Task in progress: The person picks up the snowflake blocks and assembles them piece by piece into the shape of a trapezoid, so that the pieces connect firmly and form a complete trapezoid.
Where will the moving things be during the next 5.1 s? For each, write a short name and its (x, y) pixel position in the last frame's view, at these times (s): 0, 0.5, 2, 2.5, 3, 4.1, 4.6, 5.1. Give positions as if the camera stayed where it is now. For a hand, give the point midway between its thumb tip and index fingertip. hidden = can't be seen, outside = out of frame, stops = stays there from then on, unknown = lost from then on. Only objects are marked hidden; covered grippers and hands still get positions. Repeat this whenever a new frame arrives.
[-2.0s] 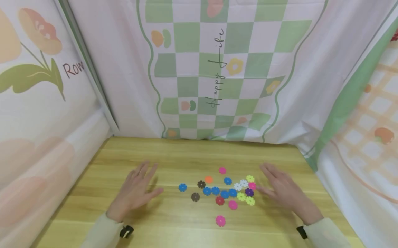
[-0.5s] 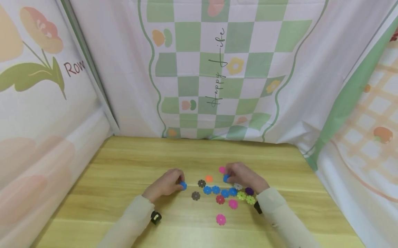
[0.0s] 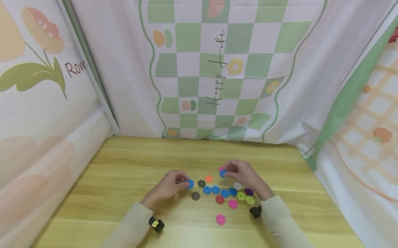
blue snowflake block: (190, 184) (198, 177) (200, 177) (184, 168) (184, 169) (190, 173) (191, 176) (195, 183)
blue snowflake block: (223, 173) (213, 172) (207, 176) (190, 168) (190, 169) (196, 174) (196, 176) (200, 179)
brown snowflake block: (201, 183) (201, 183) (201, 183) (201, 183) (201, 184) (206, 172) (204, 174) (204, 176)
left hand: (199, 183) (205, 176) (207, 176) (192, 168) (191, 169) (198, 173) (198, 176) (203, 176)
right hand: (231, 174) (223, 172) (216, 176) (211, 178) (209, 184) (215, 172) (212, 176) (213, 176)

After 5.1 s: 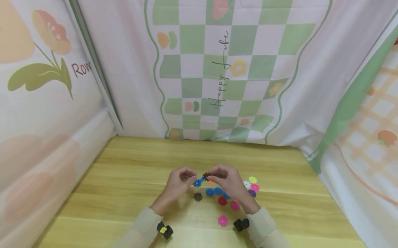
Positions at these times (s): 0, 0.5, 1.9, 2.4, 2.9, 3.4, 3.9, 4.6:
blue snowflake block: (197, 183) (196, 193) (190, 190) (193, 197) (189, 201) (187, 197) (188, 196) (190, 196)
blue snowflake block: (202, 180) (198, 187) (192, 184) (196, 190) (193, 194) (191, 191) stops
brown snowflake block: (206, 176) (200, 182) (194, 177) (199, 184) (197, 189) (195, 185) stops
brown snowflake block: (198, 197) (198, 197) (206, 172) (203, 177) (202, 181) (198, 179) stops
orange snowflake block: (211, 182) (211, 182) (211, 182) (211, 182) (211, 182) (211, 182) (211, 181) (209, 171)
left hand: (205, 177) (207, 180) (201, 176) (206, 182) (204, 187) (202, 184) stops
right hand: (216, 177) (208, 180) (214, 172) (213, 176) (208, 182) (214, 176) (220, 184) (216, 172)

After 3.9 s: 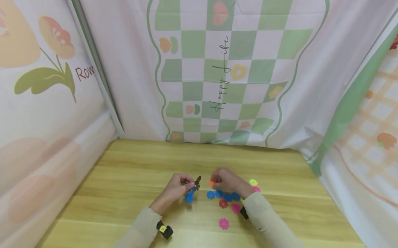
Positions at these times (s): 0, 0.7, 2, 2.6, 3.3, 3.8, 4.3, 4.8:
blue snowflake block: (189, 198) (191, 198) (190, 201) (190, 201) (192, 208) (191, 206) (193, 207) (193, 209)
blue snowflake block: (192, 192) (194, 192) (193, 194) (193, 195) (194, 202) stops
brown snowflake block: (196, 185) (198, 185) (197, 188) (198, 190) (196, 195) stops
brown snowflake block: (199, 179) (200, 179) (200, 182) (202, 184) (199, 189) stops
orange snowflake block: (212, 183) (210, 172) (203, 177) (204, 180) (202, 183) stops
blue snowflake block: (211, 195) (211, 195) (211, 195) (211, 195) (211, 195) (210, 195) (210, 184) (209, 177)
right hand: (220, 186) (217, 174) (208, 176) (209, 178) (209, 178) (218, 196) (219, 184) (219, 177)

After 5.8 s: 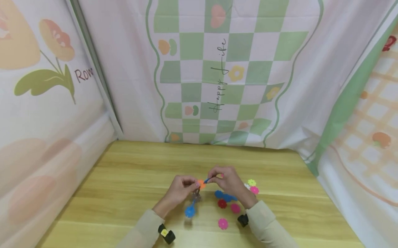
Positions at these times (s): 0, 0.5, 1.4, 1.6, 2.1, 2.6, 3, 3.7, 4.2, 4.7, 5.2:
blue snowflake block: (190, 212) (196, 213) (194, 205) (194, 205) (194, 204) (195, 203) (192, 204) (199, 214) (198, 222) stops
blue snowflake block: (193, 204) (198, 205) (194, 198) (195, 198) (195, 197) (196, 196) (194, 198) (199, 207) (197, 215) stops
brown snowflake block: (197, 197) (199, 196) (195, 191) (196, 191) (196, 191) (197, 189) (196, 191) (198, 200) (195, 207) stops
brown snowflake block: (199, 191) (200, 189) (196, 184) (196, 184) (197, 184) (198, 184) (197, 185) (198, 193) (194, 201) stops
orange snowflake block: (201, 185) (202, 183) (196, 177) (197, 177) (199, 177) (200, 178) (199, 178) (198, 185) (193, 194) stops
blue snowflake block: (207, 180) (208, 178) (202, 173) (203, 173) (204, 174) (206, 174) (205, 176) (203, 182) (197, 187) stops
pink snowflake block: hidden hidden (224, 175) (223, 172) (217, 168) (213, 170) (212, 173) (208, 178) (201, 181) stops
right hand: (216, 181) (215, 179) (231, 175) (231, 172) (224, 168) (221, 171) (219, 173) (215, 175) (213, 179) (228, 201) (229, 204)

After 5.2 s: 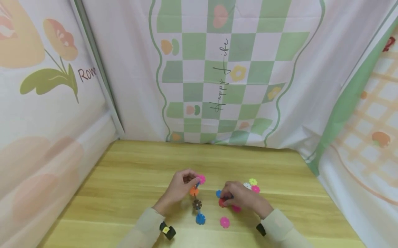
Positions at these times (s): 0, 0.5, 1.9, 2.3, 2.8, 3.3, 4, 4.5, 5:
blue snowflake block: (200, 219) (200, 218) (194, 225) (193, 225) (196, 221) (198, 218) (199, 217) (199, 219) (192, 220)
blue snowflake block: (199, 212) (199, 212) (193, 218) (192, 217) (195, 214) (196, 211) (197, 211) (197, 212) (190, 213)
brown snowflake block: (197, 205) (197, 204) (192, 209) (191, 209) (193, 205) (194, 203) (195, 203) (195, 204) (189, 205)
red snowflake block: (222, 203) (221, 203) (203, 175) (201, 177) (201, 174) (201, 172) (201, 172) (202, 173) (199, 175)
blue snowflake block: (219, 194) (219, 194) (219, 194) (219, 194) (219, 194) (220, 192) (211, 165) (206, 167) (201, 170)
right hand: (230, 202) (228, 205) (210, 175) (209, 178) (226, 187) (228, 193) (220, 165) (215, 166) (210, 169)

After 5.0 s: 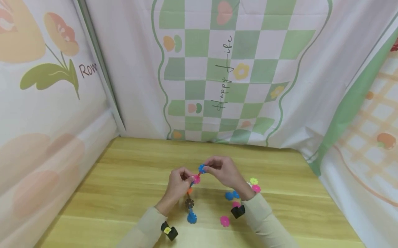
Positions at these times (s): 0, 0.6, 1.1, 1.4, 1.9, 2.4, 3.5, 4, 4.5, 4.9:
blue snowflake block: (192, 218) (213, 227) (215, 223) (215, 221) (214, 220) (214, 220) (215, 216) (216, 217) (216, 214) (223, 211)
blue snowflake block: (191, 211) (208, 221) (209, 217) (209, 215) (209, 215) (209, 214) (209, 212) (211, 212) (211, 210) (217, 208)
brown snowflake block: (190, 204) (205, 213) (204, 211) (204, 209) (204, 209) (204, 209) (205, 207) (206, 207) (206, 205) (211, 204)
brown snowflake block: (189, 197) (200, 207) (199, 206) (199, 204) (199, 204) (199, 204) (200, 202) (201, 203) (201, 202) (206, 201)
orange snowflake block: (189, 191) (197, 200) (195, 201) (195, 199) (195, 199) (194, 199) (194, 198) (195, 198) (196, 197) (200, 198)
blue snowflake block: (192, 185) (199, 194) (195, 194) (195, 193) (194, 192) (194, 192) (194, 191) (195, 191) (195, 190) (198, 192)
pink snowflake block: (197, 179) (200, 187) (195, 187) (195, 186) (194, 185) (194, 185) (194, 184) stops
blue snowflake block: (203, 169) (203, 174) (197, 173) stops
pink snowflake block: (225, 220) (225, 220) (225, 220) (225, 220) (226, 219) (209, 184) (201, 176) stops
left hand: (203, 178) (208, 173) (204, 172) stops
right hand: (211, 168) (210, 171) (225, 186) (236, 213) (232, 219) (219, 187) (209, 178) stops

